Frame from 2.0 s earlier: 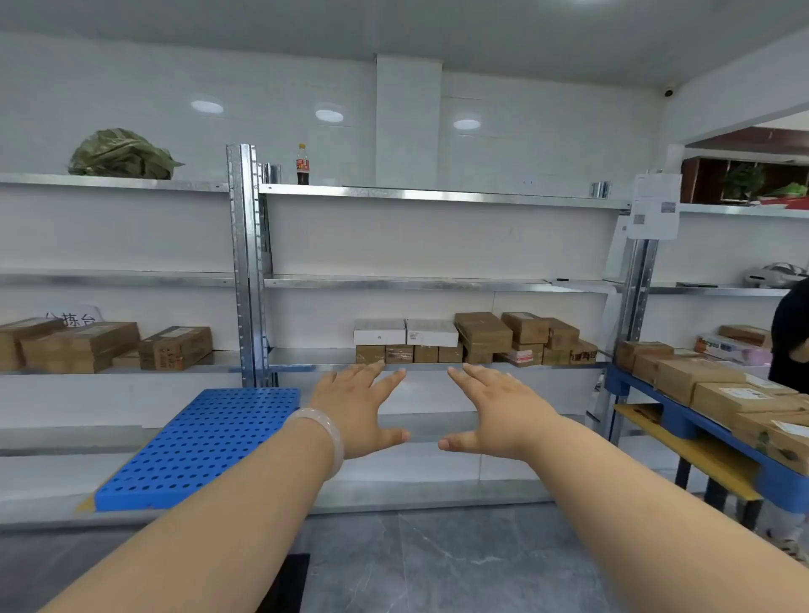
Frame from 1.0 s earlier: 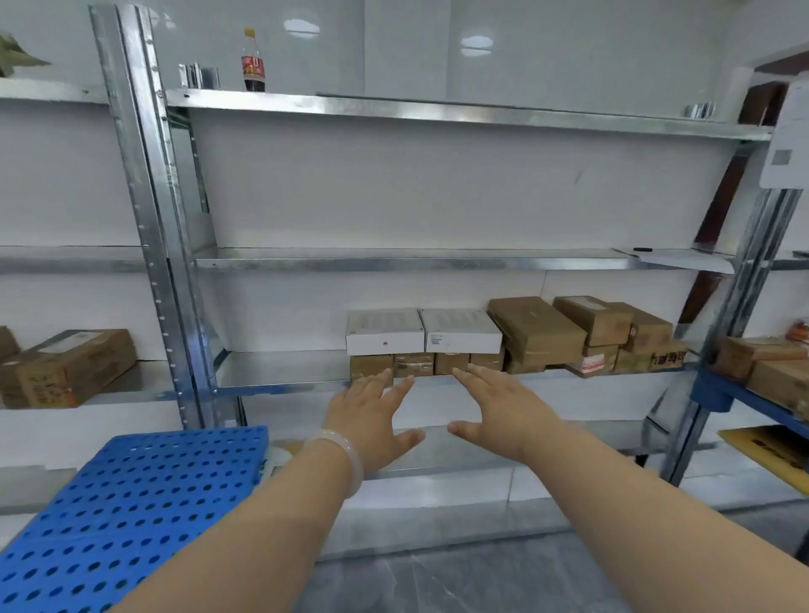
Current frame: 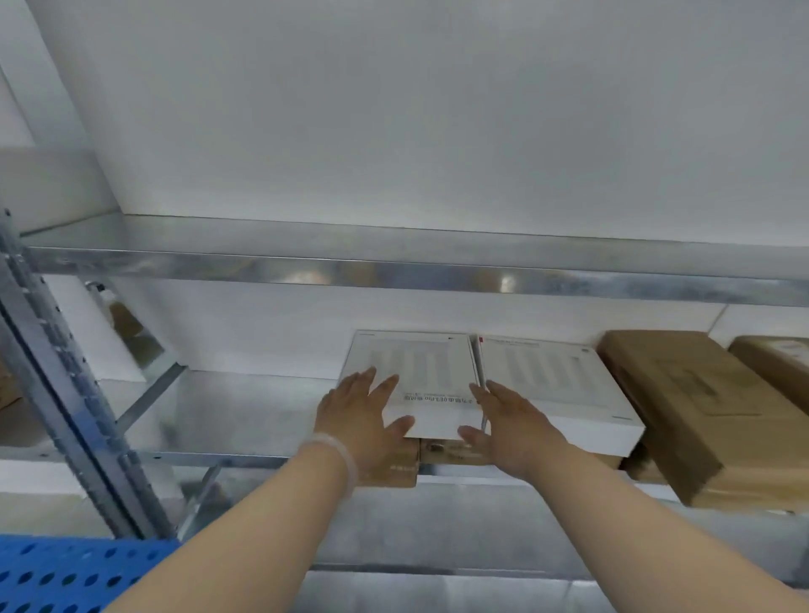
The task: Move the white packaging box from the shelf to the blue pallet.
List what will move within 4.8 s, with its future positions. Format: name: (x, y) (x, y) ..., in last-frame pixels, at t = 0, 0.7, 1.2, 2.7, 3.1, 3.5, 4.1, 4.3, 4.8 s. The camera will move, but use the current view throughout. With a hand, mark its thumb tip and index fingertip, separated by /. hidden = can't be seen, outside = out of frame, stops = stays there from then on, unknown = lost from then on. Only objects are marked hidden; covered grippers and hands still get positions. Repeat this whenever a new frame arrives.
white Huawei router box: (411, 379) (394, 382) (392, 381) outside outside outside outside stops
left hand: (409, 413)/(392, 368) (378, 375)/(371, 348) (368, 372)/(350, 347) outside unknown
right hand: (459, 420)/(472, 375) (417, 378)/(438, 353) (412, 369)/(439, 347) outside outside outside outside outside (376, 432)/(393, 373)

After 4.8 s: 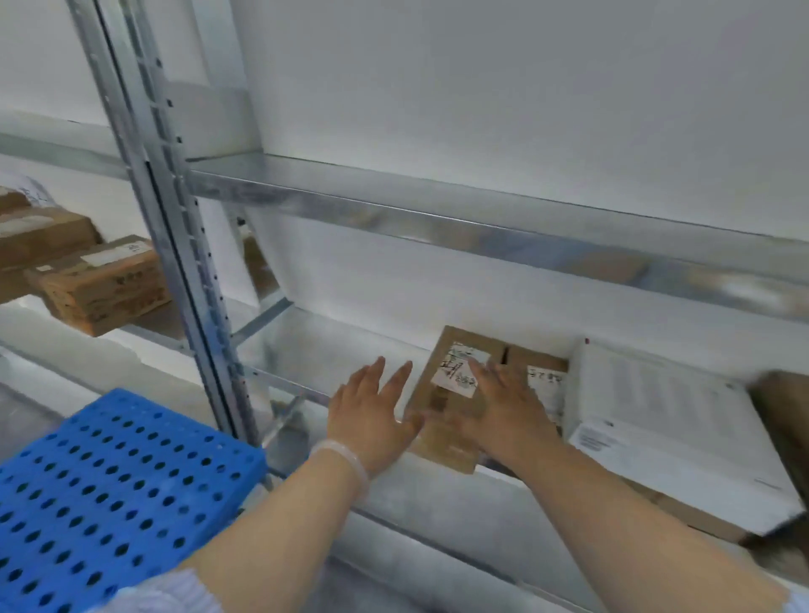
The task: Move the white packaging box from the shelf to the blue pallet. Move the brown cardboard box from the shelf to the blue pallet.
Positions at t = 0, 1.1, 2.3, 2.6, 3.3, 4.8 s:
white Huawei router box: (670, 432) (650, 423) (203, 491) outside outside hidden
left hand: (424, 407)/(406, 355) (636, 411)/(599, 369) (144, 549)/(59, 522) outside outside (470, 441)/(447, 376)
right hand: (438, 406)/(470, 352) (700, 424)/(728, 404) (230, 475)/(252, 408) outside/(61, 527) outside (468, 449)/(498, 377)

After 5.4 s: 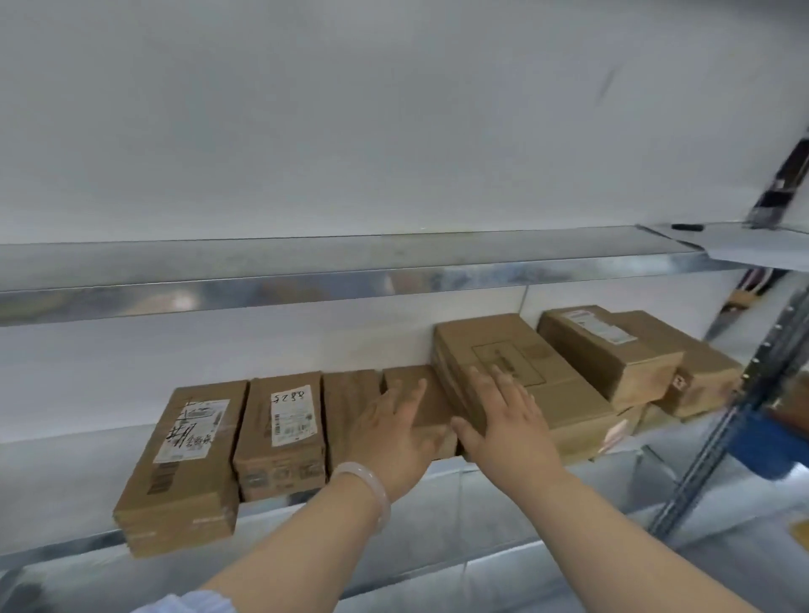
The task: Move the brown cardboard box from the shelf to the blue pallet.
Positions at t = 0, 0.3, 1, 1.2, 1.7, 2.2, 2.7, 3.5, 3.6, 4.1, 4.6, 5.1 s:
large brown cardboard box with printed rectangle: (521, 377) (521, 377) (505, 385) (484, 378) (345, 435) outside outside outside outside outside outside outside
left hand: (444, 426)/(423, 378) (493, 419)/(464, 376) (527, 403)/(479, 369) (503, 397)/(455, 367) (334, 475)/(259, 459) outside unknown
right hand: (454, 412)/(475, 363) (538, 386)/(555, 351) (549, 383)/(551, 350) (529, 375)/(529, 342) (392, 423)/(382, 375) (42, 606)/(104, 479) outside outside outside outside outside outside

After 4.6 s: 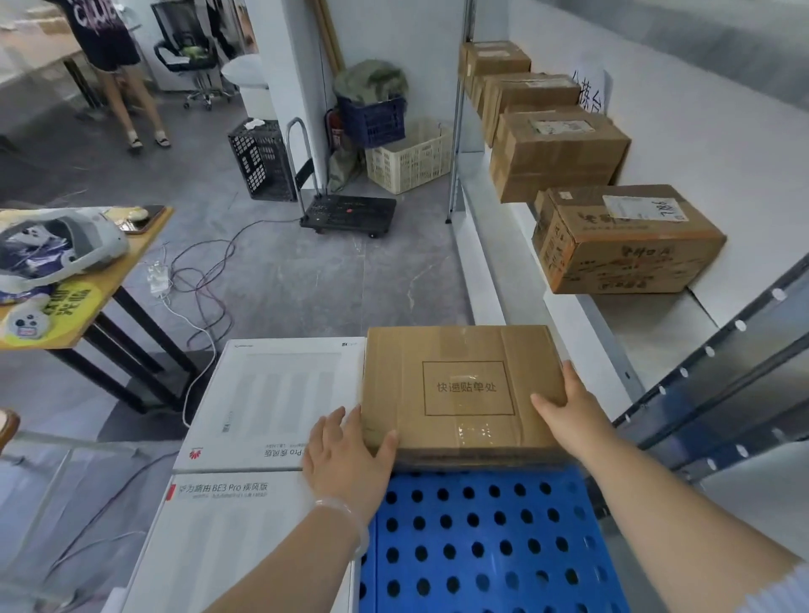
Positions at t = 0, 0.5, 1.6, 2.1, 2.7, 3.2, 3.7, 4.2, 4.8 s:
left hand: (390, 426)/(350, 397) (426, 449)/(413, 391) outside unknown
right hand: (532, 392)/(566, 360) (504, 422)/(516, 379) outside unknown

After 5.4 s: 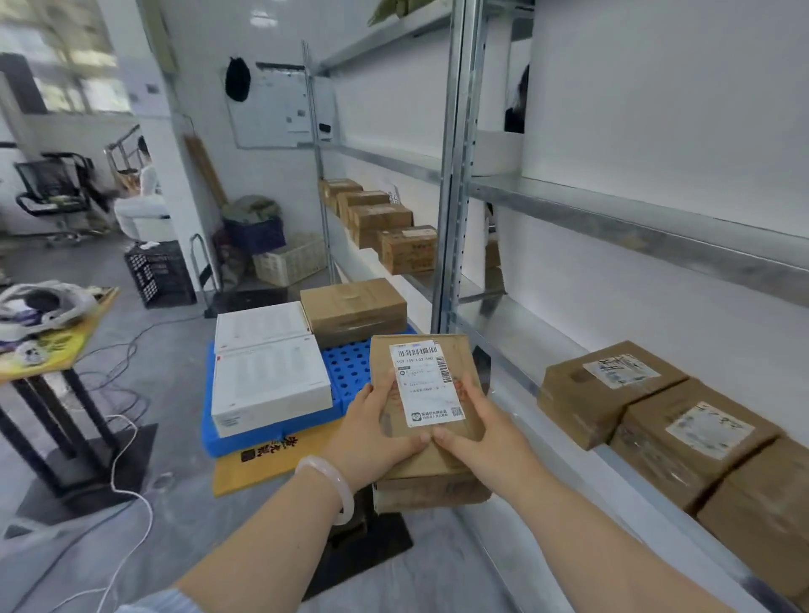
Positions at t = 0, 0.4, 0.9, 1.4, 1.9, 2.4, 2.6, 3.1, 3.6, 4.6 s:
brown cardboard box with white shipping label: (427, 415) (381, 371) (366, 343) (355, 354) (353, 351) stops
left hand: (431, 431)/(390, 363) (383, 372)/(354, 334) (368, 335)/(340, 315) (357, 349)/(331, 330) (354, 346)/(331, 326) (389, 347)/(376, 311) (422, 379)/(415, 335) (599, 477)/(596, 401) outside unknown
right hand: (431, 428)/(466, 368) (383, 371)/(406, 330) (371, 332)/(381, 309) (362, 346)/(369, 321) (365, 343)/(371, 316) (388, 362)/(408, 315) (417, 404)/(450, 353) (585, 511)/(663, 454) outside unknown

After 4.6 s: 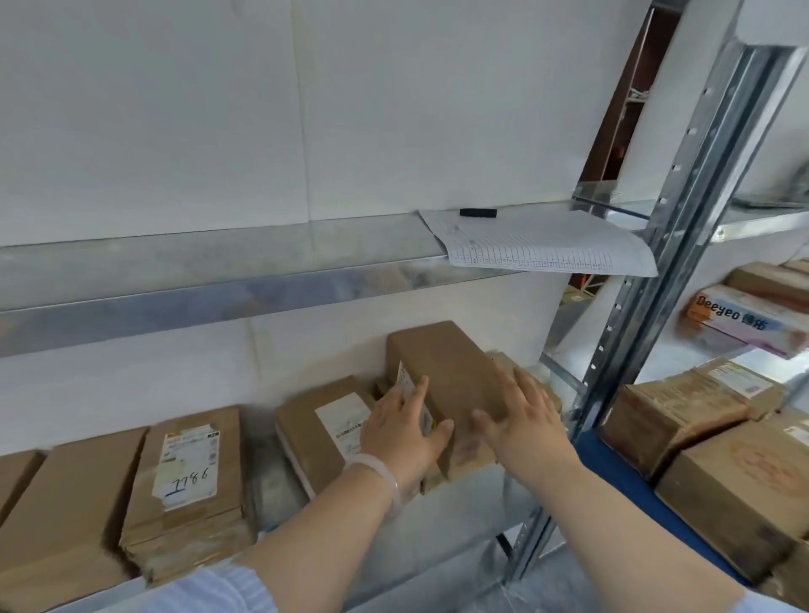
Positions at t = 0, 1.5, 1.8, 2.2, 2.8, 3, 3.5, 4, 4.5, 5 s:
plain brown cardboard box: (453, 392) (180, 567) hidden hidden hidden hidden hidden hidden hidden hidden
left hand: (450, 418)/(423, 373) (161, 581)/(27, 547) unknown
right hand: (475, 406)/(498, 358) (165, 548)/(162, 445) outside unknown

